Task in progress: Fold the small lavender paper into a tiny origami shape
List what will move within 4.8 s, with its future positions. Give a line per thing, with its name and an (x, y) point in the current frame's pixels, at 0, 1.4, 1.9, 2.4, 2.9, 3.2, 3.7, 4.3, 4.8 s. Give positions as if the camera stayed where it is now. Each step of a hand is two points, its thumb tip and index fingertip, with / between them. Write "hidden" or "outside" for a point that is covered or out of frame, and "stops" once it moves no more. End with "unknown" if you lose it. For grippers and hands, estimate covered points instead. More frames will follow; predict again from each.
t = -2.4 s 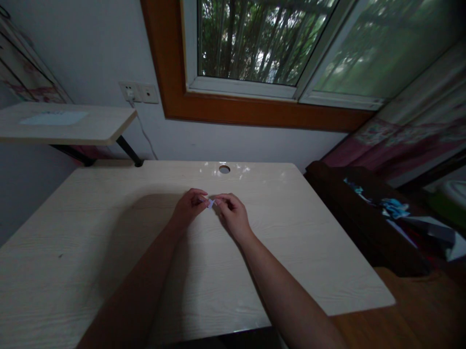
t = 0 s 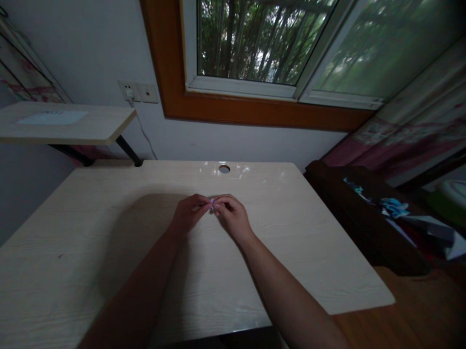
right hand: (216, 205)/(214, 206) (215, 205)/(219, 200) (214, 206)/(220, 200) (216, 204)/(222, 200) (218, 204)/(221, 199) (218, 206)/(218, 205) stops

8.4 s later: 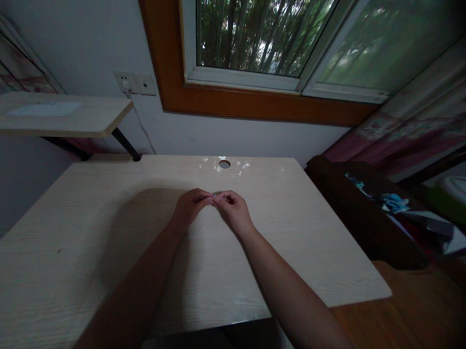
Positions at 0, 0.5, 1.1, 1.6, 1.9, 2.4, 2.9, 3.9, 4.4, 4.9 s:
left hand: (213, 200)/(213, 198) (213, 199)/(212, 198) (213, 200)/(208, 190) (212, 200)/(203, 192) (212, 200)/(202, 194) (213, 200)/(202, 195) (210, 197)/(203, 190) (211, 196)/(207, 193) (210, 195)/(209, 194) (211, 197)/(210, 195)
right hand: (216, 199)/(218, 200) (216, 199)/(219, 199) (217, 198)/(225, 194) (216, 200)/(222, 191) (216, 200)/(224, 193) (217, 201)/(227, 195) (224, 193)/(218, 194) (222, 195)/(219, 196) (219, 197)/(219, 196) (218, 197)/(217, 198)

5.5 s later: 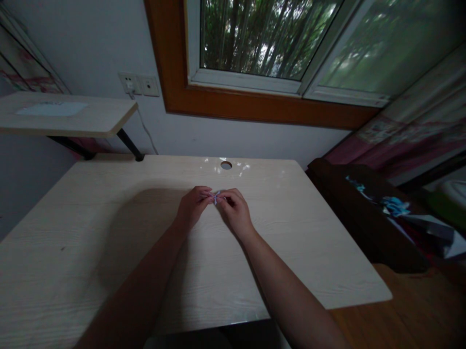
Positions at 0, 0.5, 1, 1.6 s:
right hand: (220, 199)/(217, 198) (218, 200)/(216, 198) (220, 199)/(217, 197) (227, 194)/(223, 193)

